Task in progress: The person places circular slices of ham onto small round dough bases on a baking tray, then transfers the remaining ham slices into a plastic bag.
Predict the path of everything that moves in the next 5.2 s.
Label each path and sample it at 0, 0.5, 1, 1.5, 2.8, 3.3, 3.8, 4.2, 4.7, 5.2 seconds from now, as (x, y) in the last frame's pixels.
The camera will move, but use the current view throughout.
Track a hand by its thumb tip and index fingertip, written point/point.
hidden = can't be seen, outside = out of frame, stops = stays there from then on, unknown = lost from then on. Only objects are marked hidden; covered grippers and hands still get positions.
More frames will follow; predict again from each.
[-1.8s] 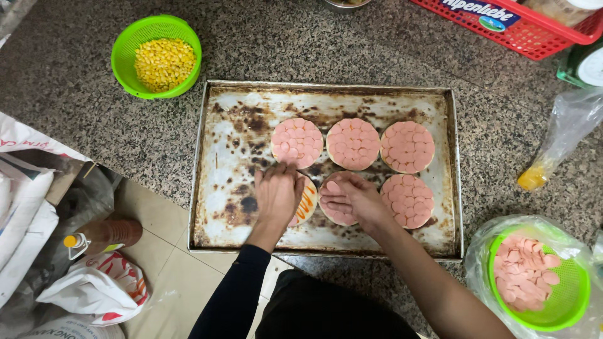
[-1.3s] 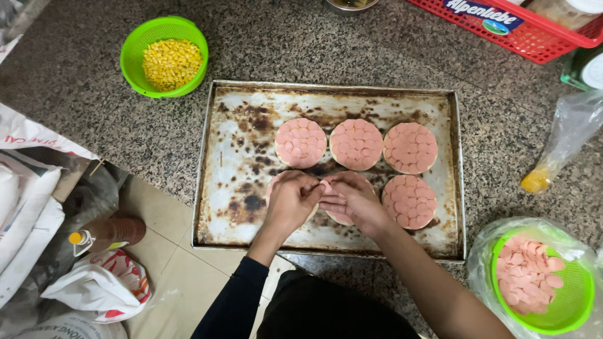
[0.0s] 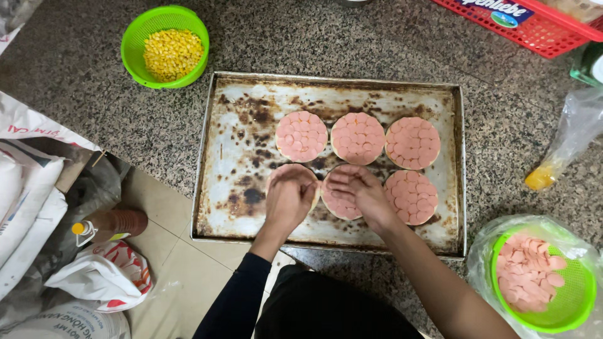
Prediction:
left hand: (314, 185)/(311, 189) (307, 183)/(307, 182) (304, 181)/(305, 178) (304, 181)/(303, 183) (316, 200)/(317, 187) (311, 200)/(312, 196) (311, 194)/(304, 190) (311, 193)/(305, 186) (400, 218)/(393, 214) (535, 323)/(543, 311)
right hand: (348, 176)/(338, 171) (342, 177)/(336, 181) (344, 177)/(335, 177) (348, 175)/(338, 174) (324, 183)/(320, 186) (345, 176)/(338, 174) (344, 177)/(338, 177) (347, 177)/(340, 179) (461, 219)/(447, 230) (597, 311)/(595, 289)

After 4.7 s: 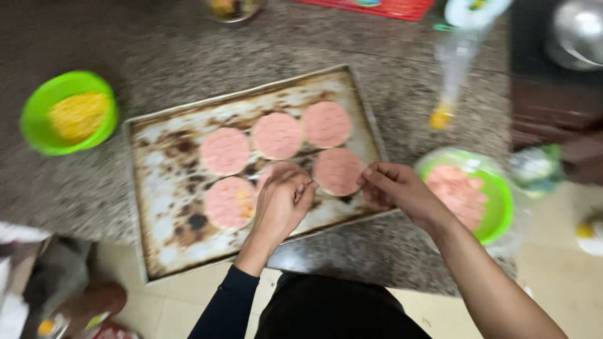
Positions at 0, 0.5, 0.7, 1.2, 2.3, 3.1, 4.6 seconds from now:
handful of pink ham slices: hidden hidden hidden hidden (423, 197) (267, 191) (243, 194)
left hand: (314, 187)/(309, 186) (455, 239)/(458, 227) (460, 244)/(464, 233) (470, 240)/(473, 230) (435, 213)/(432, 196) (259, 192)/(259, 192) (232, 195)/(230, 195)
right hand: (369, 172)/(365, 186) (512, 214)/(505, 196) (489, 223)/(492, 213) (480, 216)/(483, 213) (437, 194)/(419, 190) (271, 192)/(263, 187) (244, 194)/(245, 193)

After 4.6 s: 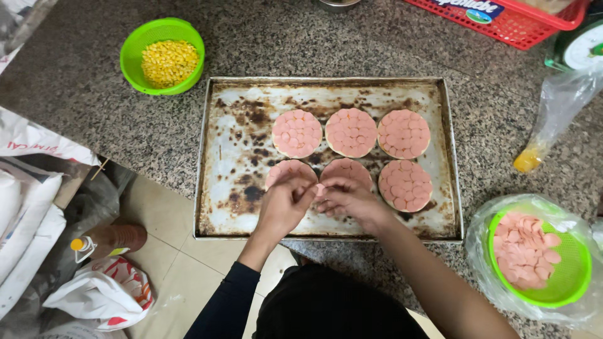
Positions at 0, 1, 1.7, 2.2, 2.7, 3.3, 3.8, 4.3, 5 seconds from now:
handful of pink ham slices: (320, 190) (320, 195) (316, 189) (330, 180) (334, 182) (322, 185) (332, 180) (318, 186) hidden
left hand: (313, 190)/(309, 188) (295, 201)/(287, 198) (306, 187)/(307, 181) (283, 170)/(280, 167) (301, 179)/(297, 178) (293, 176)/(295, 170) (302, 186)/(295, 188) (308, 184)/(305, 186) (297, 192)/(294, 190)
right hand: (322, 190)/(318, 189) (322, 193)/(318, 194) (321, 182)/(314, 182) (332, 176)/(329, 172) (334, 179)/(331, 174) (331, 180)/(322, 179) (331, 177)/(325, 180) (322, 187)/(319, 185) (326, 184)/(320, 187)

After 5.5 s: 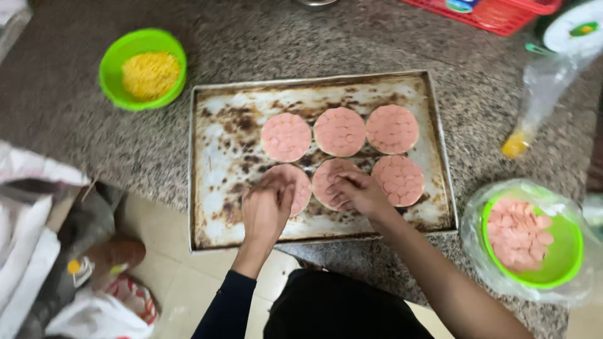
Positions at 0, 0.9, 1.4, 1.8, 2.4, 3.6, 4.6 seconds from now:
clear plastic bag: (529, 241) (564, 261) outside outside outside outside outside
left hand: (291, 187)/(282, 195) (567, 233)/(566, 217) outside outside outside outside (550, 246)/(518, 247)
right hand: (337, 180)/(330, 181) (549, 290)/(528, 297) outside outside outside outside/(598, 233) outside

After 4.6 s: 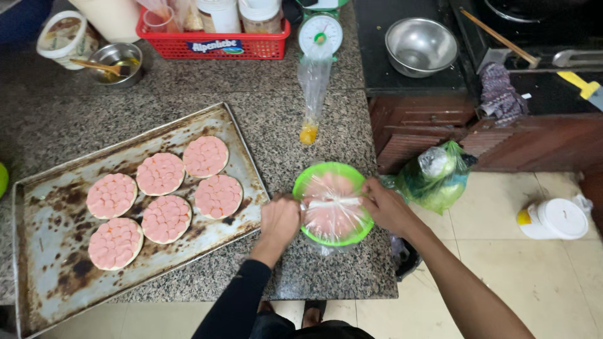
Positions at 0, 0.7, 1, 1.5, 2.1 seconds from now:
green basket of ham slices: (334, 203) (256, 184) (3, 212) outside outside
clear plastic bag: (333, 204) (236, 194) outside outside outside
left hand: (307, 202)/(295, 212) (206, 212)/(205, 203) outside outside (20, 220)/(21, 220)
right hand: (363, 201)/(367, 192) (311, 141)/(305, 154) (158, 135)/(155, 145) (17, 148)/(26, 160) (143, 117)/(153, 117)

